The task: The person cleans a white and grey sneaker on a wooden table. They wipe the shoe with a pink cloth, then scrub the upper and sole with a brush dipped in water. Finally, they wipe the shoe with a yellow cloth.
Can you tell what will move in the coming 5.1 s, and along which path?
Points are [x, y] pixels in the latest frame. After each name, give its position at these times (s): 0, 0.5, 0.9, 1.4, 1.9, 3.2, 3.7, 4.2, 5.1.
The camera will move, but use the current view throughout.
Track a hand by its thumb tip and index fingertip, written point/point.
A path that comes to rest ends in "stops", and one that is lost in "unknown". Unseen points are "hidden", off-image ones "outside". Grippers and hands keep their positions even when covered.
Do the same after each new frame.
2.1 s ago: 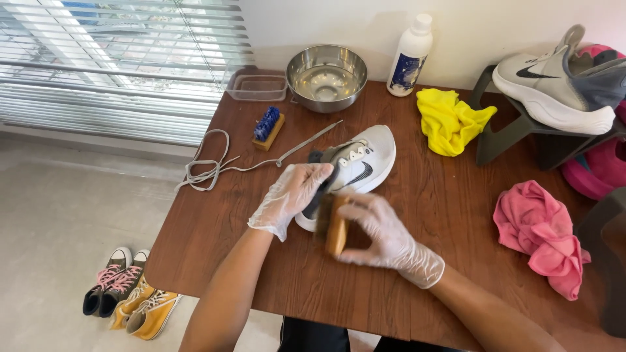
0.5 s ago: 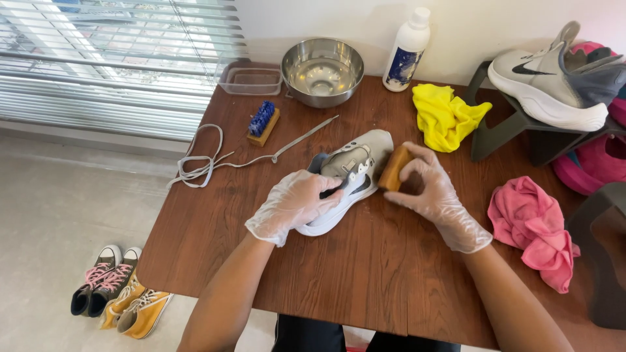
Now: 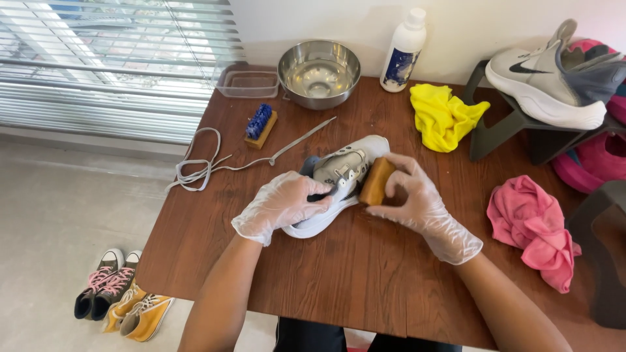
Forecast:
wooden brush with dark bristles: [375, 181] [370, 174] [339, 211] [322, 224] [316, 231] [337, 207] [362, 178] [361, 173] [333, 216]
left hand: [331, 203]/[329, 189] [332, 191]/[330, 183] [330, 175]/[329, 178] [328, 166]/[333, 172] [322, 167]/[328, 176] [332, 169]/[333, 185] [324, 174]/[329, 183] [327, 173]/[326, 191] [328, 171]/[323, 190]
right hand: [364, 213]/[390, 196] [357, 200]/[385, 195] [333, 243]/[358, 227] [317, 258]/[344, 244] [313, 262]/[339, 250] [327, 239]/[351, 221] [344, 201]/[378, 192] [346, 199]/[383, 192] [325, 246]/[354, 234]

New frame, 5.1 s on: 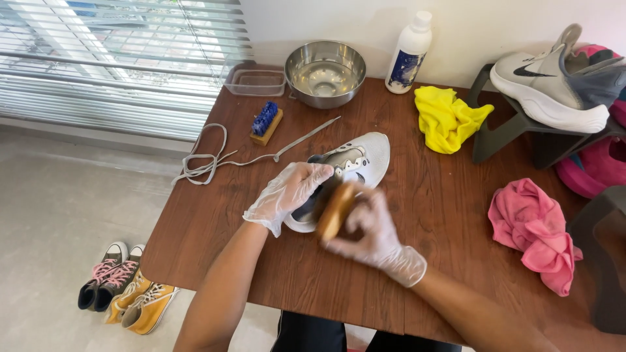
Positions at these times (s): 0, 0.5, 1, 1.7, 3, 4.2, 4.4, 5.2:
wooden brush with dark bristles: [334, 210] [380, 160] [319, 233] [324, 231] [327, 229] [309, 254] [347, 198] [365, 179]
left hand: [330, 166]/[325, 186] [330, 171]/[331, 183] [333, 170]/[337, 175] [338, 169]/[346, 173] [331, 166]/[348, 164] [335, 170]/[348, 171] stops
right hand: [325, 240]/[353, 229] [362, 181]/[394, 187] [316, 263]/[341, 247] [321, 261]/[346, 244] [316, 257]/[336, 235] [310, 284]/[324, 259] [336, 226]/[355, 210] [349, 200]/[373, 190]

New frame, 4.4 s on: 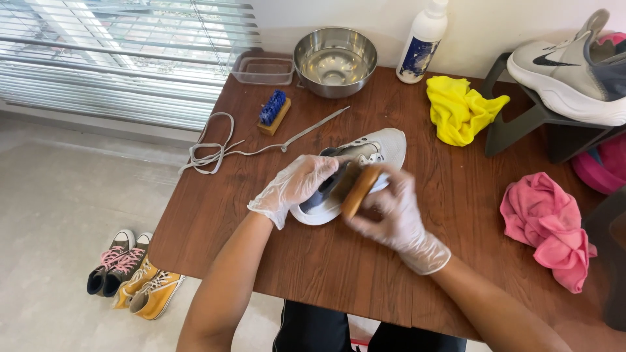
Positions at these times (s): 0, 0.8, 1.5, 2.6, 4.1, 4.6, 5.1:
wooden brush with dark bristles: [358, 191] [376, 171] [369, 178] [378, 177] [423, 146] [413, 158] [417, 154]
left hand: [342, 160]/[356, 161] [345, 170]/[354, 161] [344, 170]/[356, 154] [344, 178]/[355, 171] [355, 191]/[357, 175] [352, 191]/[358, 177] [341, 190]/[347, 177]
right hand: [345, 218]/[365, 203] [360, 193]/[385, 183] [352, 205]/[379, 197] [359, 203]/[384, 191] [409, 174]/[429, 167] [403, 187]/[420, 179] [402, 180]/[426, 171]

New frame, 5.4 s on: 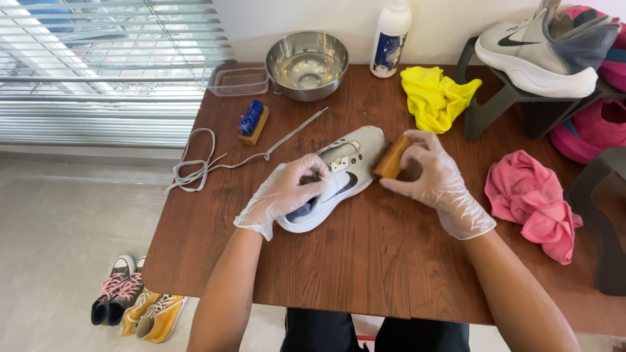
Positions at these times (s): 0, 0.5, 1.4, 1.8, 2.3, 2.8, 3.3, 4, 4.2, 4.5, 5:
white and grey unlaced sneaker: [334, 178] [325, 167] [324, 166] [324, 165] [332, 181] [329, 180] [332, 180] [338, 176] [340, 176] [331, 182] [342, 186]
wooden brush with dark bristles: [391, 157] [366, 167] [344, 187] [338, 196] [418, 136] [399, 147] [401, 147] [402, 147] [405, 145] [407, 145] [411, 139]
left hand: [328, 187]/[326, 175] [316, 173]/[307, 175] [313, 171]/[306, 175] [309, 170]/[303, 160] [339, 201]/[333, 168] [335, 199]/[334, 165] [339, 206]/[342, 177] [359, 190]/[336, 185] [352, 181]/[328, 173] [367, 218]/[341, 184] [367, 220]/[365, 215]
right hand: [382, 184]/[405, 169] [353, 194]/[380, 172] [333, 214]/[356, 186] [328, 224]/[351, 201] [398, 151]/[431, 149] [384, 167]/[409, 156] [385, 170]/[411, 160] [387, 170]/[411, 162] [389, 168]/[414, 161] [390, 168]/[416, 159] [395, 165]/[418, 157]

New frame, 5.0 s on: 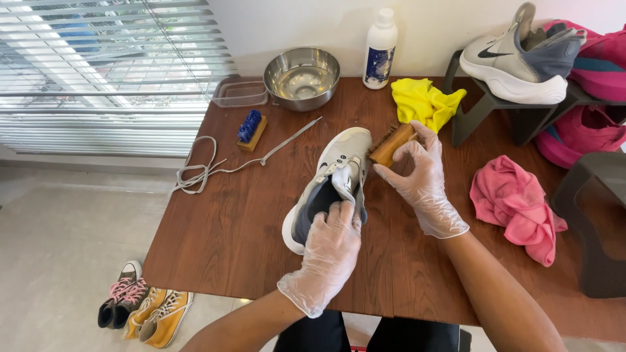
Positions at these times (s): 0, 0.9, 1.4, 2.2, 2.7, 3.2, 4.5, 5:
white and grey unlaced sneaker: [328, 188] [333, 184] [329, 175] [309, 166] [312, 175] [316, 172] [329, 176] [332, 177]
wooden brush with dark bristles: [391, 144] [399, 142] [400, 140] [249, 58] [234, 85] [239, 89] [357, 231] [354, 280]
left hand: [351, 221]/[350, 216] [381, 215]/[386, 196] [342, 172]/[355, 161] [299, 171]/[308, 154] [306, 178]/[310, 173] [313, 190]/[314, 188] [328, 182]/[323, 197] [330, 180]/[327, 203]
right hand: [377, 168]/[398, 161] [382, 163]/[404, 160] [404, 140]/[419, 147] [234, 70]/[254, 58] [223, 91]/[245, 77] [228, 94]/[242, 71] [333, 149]/[336, 146] [363, 300]/[340, 253]

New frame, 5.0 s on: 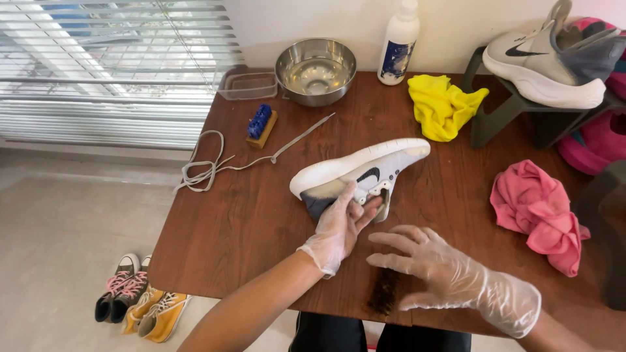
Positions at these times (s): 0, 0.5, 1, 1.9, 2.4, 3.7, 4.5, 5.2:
white and grey unlaced sneaker: [358, 180] [358, 180] [366, 170] [361, 165] [360, 170] [349, 169] [340, 189] [358, 202]
wooden brush with dark bristles: [383, 289] [389, 267] [404, 151] [376, 151] [378, 162] [370, 162] [405, 165] [372, 137]
left hand: [355, 183]/[352, 206] [341, 193]/[343, 187] [363, 175]/[364, 171] [361, 176]/[359, 171] [358, 180]/[358, 175] [347, 179]/[345, 167] [334, 161]/[333, 157] [332, 146]/[344, 144]
right hand: [394, 310]/[368, 260] [395, 277]/[389, 255] [402, 173]/[409, 129] [371, 173]/[364, 148] [364, 178]/[365, 150] [355, 184]/[376, 160] [403, 208]/[415, 125] [378, 175]/[365, 93]

